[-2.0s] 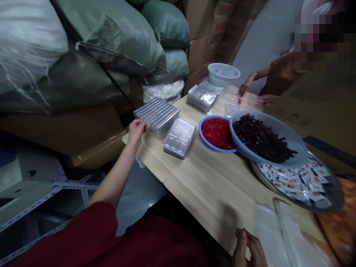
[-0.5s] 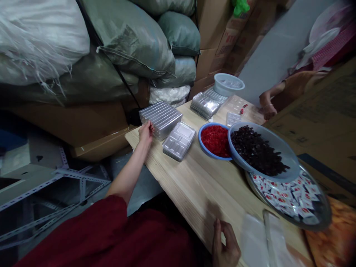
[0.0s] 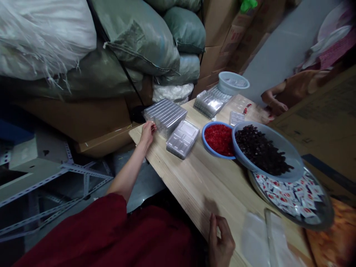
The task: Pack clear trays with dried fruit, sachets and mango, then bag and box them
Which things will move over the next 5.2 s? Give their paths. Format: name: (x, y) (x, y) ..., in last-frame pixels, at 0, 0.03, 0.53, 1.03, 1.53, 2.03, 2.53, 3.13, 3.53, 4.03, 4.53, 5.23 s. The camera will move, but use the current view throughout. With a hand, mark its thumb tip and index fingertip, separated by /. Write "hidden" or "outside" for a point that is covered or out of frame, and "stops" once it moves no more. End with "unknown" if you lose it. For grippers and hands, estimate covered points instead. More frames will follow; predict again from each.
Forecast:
clear compartment tray: (162, 112) (160, 113) (220, 178) (224, 197) (249, 207) stops
red and dark dried fruit pair: hidden hidden hidden hidden hidden hidden hidden (248, 149) (258, 183) (232, 199) stops
left hand: (154, 123)/(153, 125) (153, 124)/(152, 126) (195, 188)/(195, 193) (213, 143)/(213, 142) (217, 139)/(217, 139) (221, 145)/(219, 142) (224, 139)/(223, 138) (243, 151)/(243, 151) (255, 184)/(252, 181) (233, 184)/(233, 181) (219, 141)/(221, 139) (263, 163)/(268, 162)
right hand: (213, 221)/(210, 220) (213, 222)/(211, 221) (220, 198)/(225, 187) (221, 210)/(224, 201) (224, 215)/(233, 207) (234, 225)/(231, 217) (234, 224)/(231, 216) (233, 224)/(230, 216) (233, 228)/(231, 219) (216, 221)/(219, 214) (218, 217)/(220, 210) (219, 217)/(220, 211)

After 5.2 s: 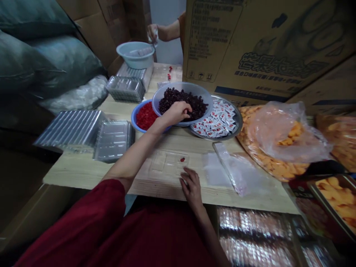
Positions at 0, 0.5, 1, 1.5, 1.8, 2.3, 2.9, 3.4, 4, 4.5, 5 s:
red and dark dried fruit pair: (190, 113) (187, 147) (180, 166) stops
red dried fruit pieces: hidden hidden hidden hidden hidden hidden hidden hidden (156, 122) (179, 172) (179, 173)
left hand: (186, 117)/(189, 114) (188, 147)/(189, 145) (184, 161)/(184, 162) (179, 163)/(182, 164) (170, 146)/(171, 147) (157, 123)/(154, 123) (159, 120)/(158, 120) (152, 119)/(151, 118) (159, 125)/(157, 125) (181, 173)/(180, 175) (180, 173)/(182, 175)
right hand: (182, 180)/(180, 176) (183, 180)/(181, 176) (183, 180)/(181, 178) (183, 180)/(181, 178) (183, 182)/(182, 177) (184, 181)/(184, 175) (184, 181)/(183, 174) (184, 181)/(183, 175) (185, 180)/(184, 175) (185, 180)/(183, 174) (205, 162)/(202, 158)

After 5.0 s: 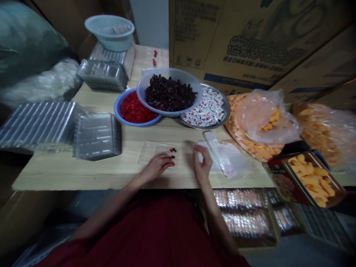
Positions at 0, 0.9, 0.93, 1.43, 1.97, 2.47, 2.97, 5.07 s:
white and red sachet: hidden (188, 137) (181, 141) (161, 149) (163, 147) (163, 149) (160, 156) (161, 160)
white and red sachet: hidden hidden hidden hidden (188, 118) (199, 125) (163, 148) (163, 150)
left hand: (172, 164)/(175, 165) (173, 150)/(173, 145) (174, 149)/(174, 145) (162, 149)/(164, 145) (163, 149)/(164, 145) (162, 146)/(162, 144) (157, 158)/(157, 152) (161, 158)/(161, 156)
right hand: (196, 151)/(194, 147) (190, 136)/(192, 126) (184, 141)/(186, 131) (202, 138)/(202, 134) (189, 120)/(190, 119) (196, 124)/(200, 126) (168, 161)/(169, 149) unknown

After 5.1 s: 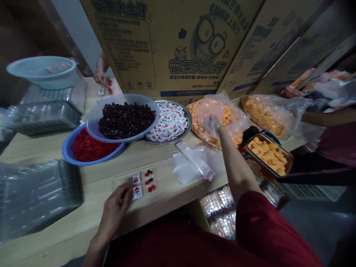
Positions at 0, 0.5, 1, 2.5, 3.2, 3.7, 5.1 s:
orange mango pieces: hidden hidden hidden (131, 188) (120, 190) hidden (119, 191)
left hand: (132, 191)/(133, 188) (133, 190)/(134, 186) (130, 188)/(131, 185) (122, 189)/(121, 185) (117, 194)/(119, 187) (128, 193)/(129, 179) (53, 213)/(51, 222)

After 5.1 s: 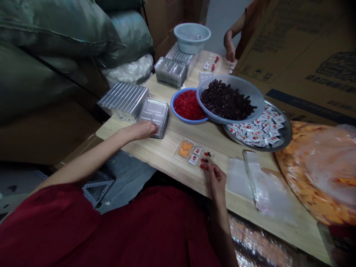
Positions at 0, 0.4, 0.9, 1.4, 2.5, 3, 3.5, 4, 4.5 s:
clear tray lid: (154, 115) (154, 115) (154, 115) (153, 115) (187, 172) (194, 155) (193, 150) (194, 159) (193, 152)
left hand: (156, 132)/(153, 135) (152, 132)/(151, 134) (153, 132)/(152, 134) (153, 133)/(151, 135) (194, 172)/(195, 173) (183, 152)/(180, 141) (177, 148)/(178, 142) (190, 153)/(194, 144) (188, 148)/(189, 138)
right hand: (210, 166)/(206, 167) (208, 166)/(204, 167) (208, 167)/(204, 168) (206, 167)/(202, 168) (201, 162)/(205, 154) (212, 156)/(213, 154) (208, 149)/(205, 147) (207, 158)/(203, 154) (233, 175)/(232, 176)

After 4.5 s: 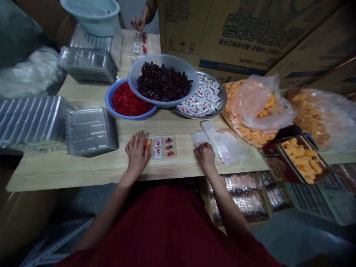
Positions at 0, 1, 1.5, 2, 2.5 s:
left hand: (149, 147)/(145, 135) (192, 144)/(194, 144) (197, 142)/(196, 142) (200, 142)/(197, 143) (195, 142)/(196, 142)
right hand: (198, 149)/(199, 149) (203, 144)/(203, 151) (203, 145)/(204, 150) (199, 148)/(202, 138) (201, 145)/(200, 146)

